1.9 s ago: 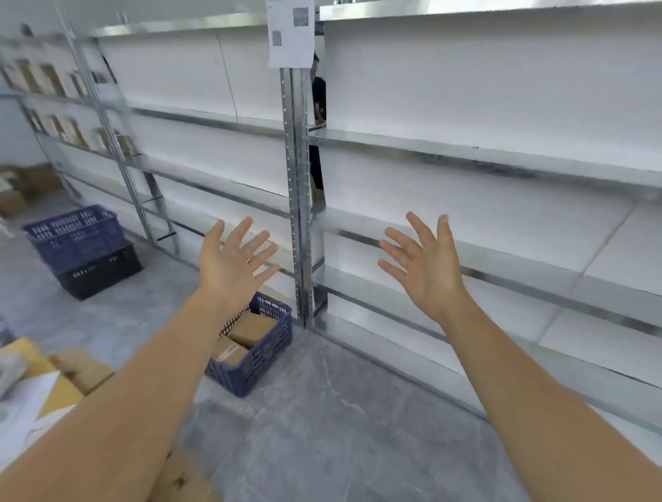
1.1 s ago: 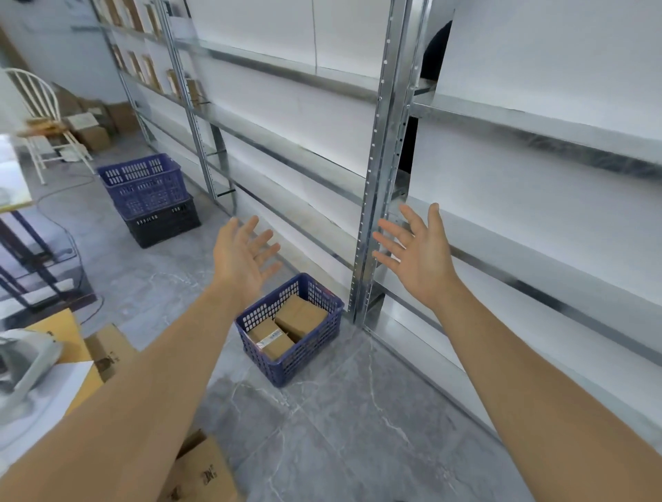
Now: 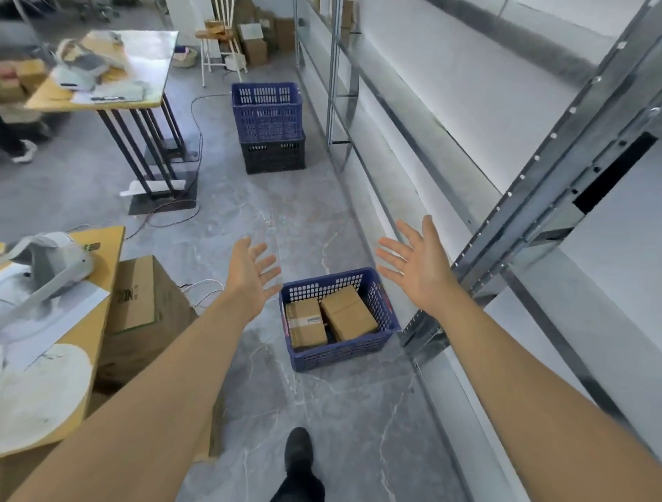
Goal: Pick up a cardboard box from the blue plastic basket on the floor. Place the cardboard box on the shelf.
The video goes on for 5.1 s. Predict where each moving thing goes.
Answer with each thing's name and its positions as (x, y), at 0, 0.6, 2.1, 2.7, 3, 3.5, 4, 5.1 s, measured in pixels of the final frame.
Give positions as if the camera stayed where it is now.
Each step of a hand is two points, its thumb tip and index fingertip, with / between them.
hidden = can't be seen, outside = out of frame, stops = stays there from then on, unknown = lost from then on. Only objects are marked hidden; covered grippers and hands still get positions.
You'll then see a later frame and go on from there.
cardboard box with white printed tape and shipping label: (306, 324) (306, 324) (306, 324) (306, 324) (311, 321) (313, 311) (342, 260) (359, 156)
left hand: (250, 240)/(268, 245) (261, 228)/(272, 237) (288, 289)/(291, 295) (291, 307)/(292, 316) (295, 304)/(288, 319) (295, 299)/(293, 309) (312, 254)/(322, 253) (338, 132)/(312, 147)
right hand: (423, 216)/(397, 222) (370, 202)/(356, 214) (324, 285)/(320, 293) (319, 298)/(320, 307) (317, 294)/(320, 309) (330, 287)/(326, 295) (367, 238)/(358, 242) (390, 134)/(389, 123)

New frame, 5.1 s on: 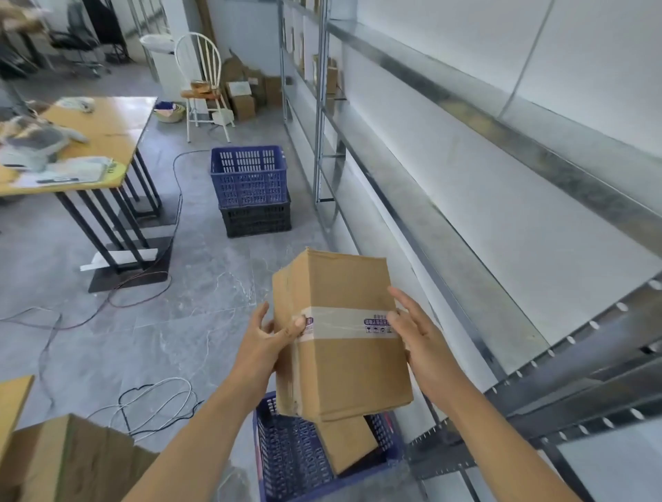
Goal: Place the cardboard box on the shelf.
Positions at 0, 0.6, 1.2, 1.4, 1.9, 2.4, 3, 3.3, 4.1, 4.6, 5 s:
cardboard box with white printed tape and shipping label: (342, 335) (345, 341) (356, 339) (347, 346) (331, 345) (335, 336) (333, 337) (335, 348) (335, 335) (333, 349) (330, 342)
left hand: (309, 317)/(278, 299) (279, 345)/(300, 319) (307, 335)/(302, 313) (325, 344)/(270, 301) (253, 326)/(274, 315) (256, 310)/(277, 296) (247, 323)/(279, 318) (251, 337)/(280, 325) (211, 331)/(260, 335) (217, 332)/(262, 327) (206, 301)/(253, 301)
right hand: (387, 312)/(383, 286) (409, 322)/(374, 314) (394, 334)/(383, 306) (385, 344)/(382, 307) (402, 321)/(379, 312) (408, 317)/(383, 310) (414, 308)/(384, 303) (427, 305)/(389, 309) (422, 313)/(398, 335) (446, 296)/(410, 290) (471, 300)/(412, 295)

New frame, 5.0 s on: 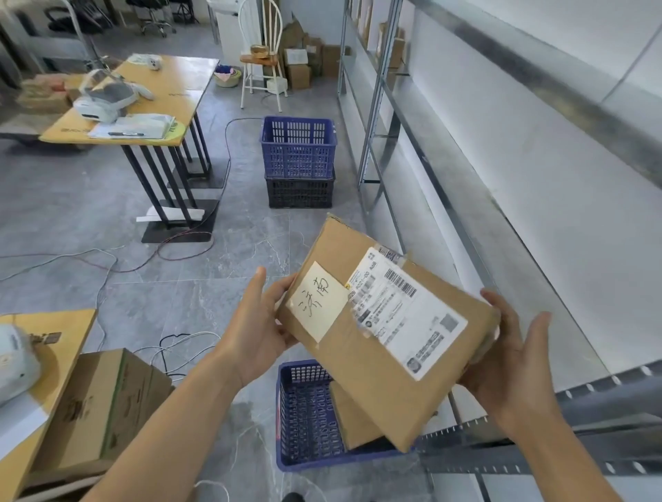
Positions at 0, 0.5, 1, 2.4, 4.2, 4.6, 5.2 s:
cardboard box with white printed tape and shipping label: (385, 329) (354, 341) (375, 345) hidden hidden hidden hidden
left hand: (262, 268)/(305, 274) (259, 314)/(304, 317) (284, 317)/(323, 310) unknown
right hand: (545, 310)/(471, 293) (480, 345)/(415, 340) (477, 362)/(432, 332) unknown

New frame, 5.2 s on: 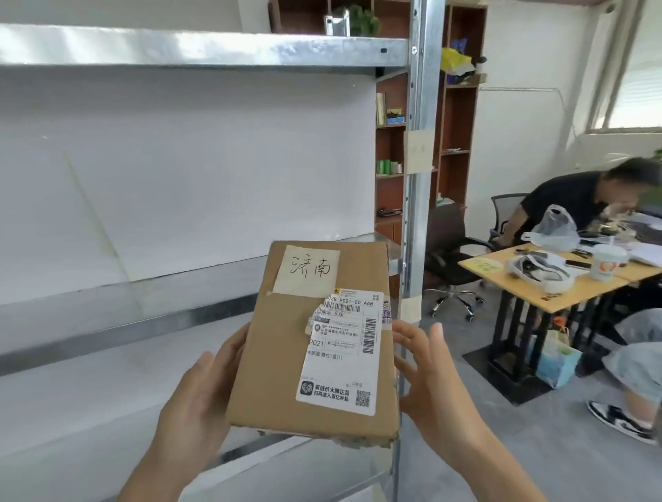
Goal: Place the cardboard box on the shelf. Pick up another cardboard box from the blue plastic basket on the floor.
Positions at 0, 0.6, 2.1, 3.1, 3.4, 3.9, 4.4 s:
cardboard box with white printed tape and shipping label: (320, 340) (267, 252) (321, 223) (332, 220) (332, 220) (332, 220) hidden
left hand: (214, 342)/(258, 319) (226, 306)/(236, 246) (250, 231)/(260, 208) (264, 215)/(267, 201) (197, 181)/(215, 165) (44, 252)/(82, 228) outside
right hand: (433, 319)/(378, 324) (377, 234)/(333, 245) (385, 215)/(369, 207) (392, 210)/(386, 213) (403, 150)/(387, 138) (283, 189)/(247, 185) (66, 267)/(8, 277)

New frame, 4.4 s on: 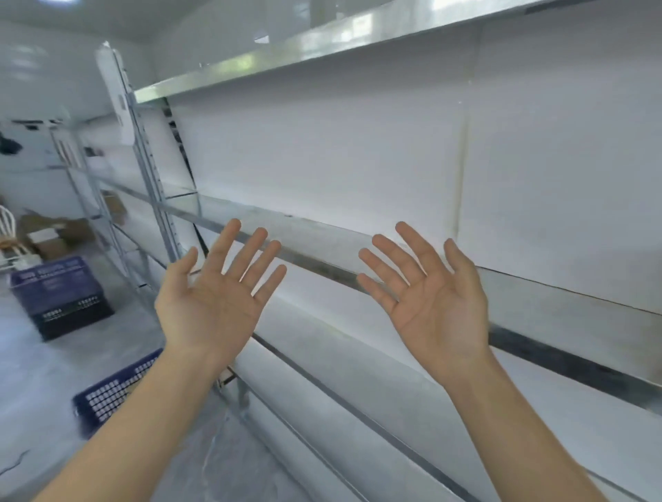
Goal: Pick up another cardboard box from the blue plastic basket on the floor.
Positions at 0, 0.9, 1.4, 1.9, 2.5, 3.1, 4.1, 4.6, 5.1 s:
left hand: (200, 251)/(237, 229) outside outside outside outside (32, 296)/(46, 292) (109, 371)/(118, 370) (128, 385)/(131, 381) (122, 381)/(130, 378)
right hand: (442, 240)/(398, 229) (125, 264)/(99, 265) (132, 248)/(116, 252) (101, 250)/(90, 255) (98, 259)/(88, 263) (125, 277)/(118, 283) (159, 346)/(158, 351) (166, 362)/(168, 368) (162, 361)/(164, 369)

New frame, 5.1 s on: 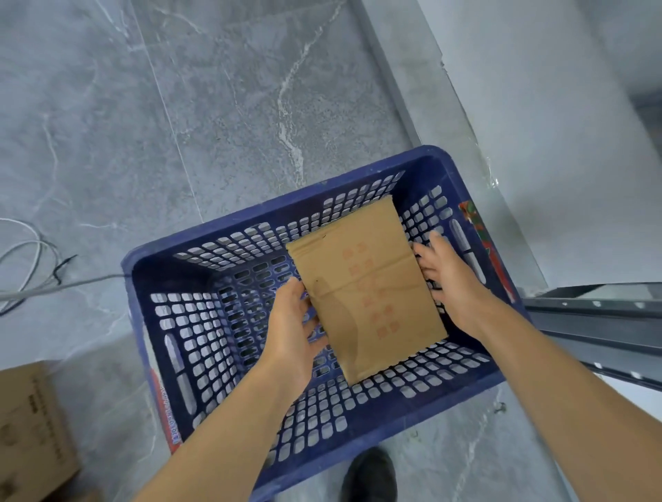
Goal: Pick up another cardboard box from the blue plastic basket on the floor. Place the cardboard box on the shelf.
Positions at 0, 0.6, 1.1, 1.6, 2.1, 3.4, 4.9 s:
cardboard box with red print and 7786 label: (366, 289) (611, 287) hidden hidden hidden hidden hidden

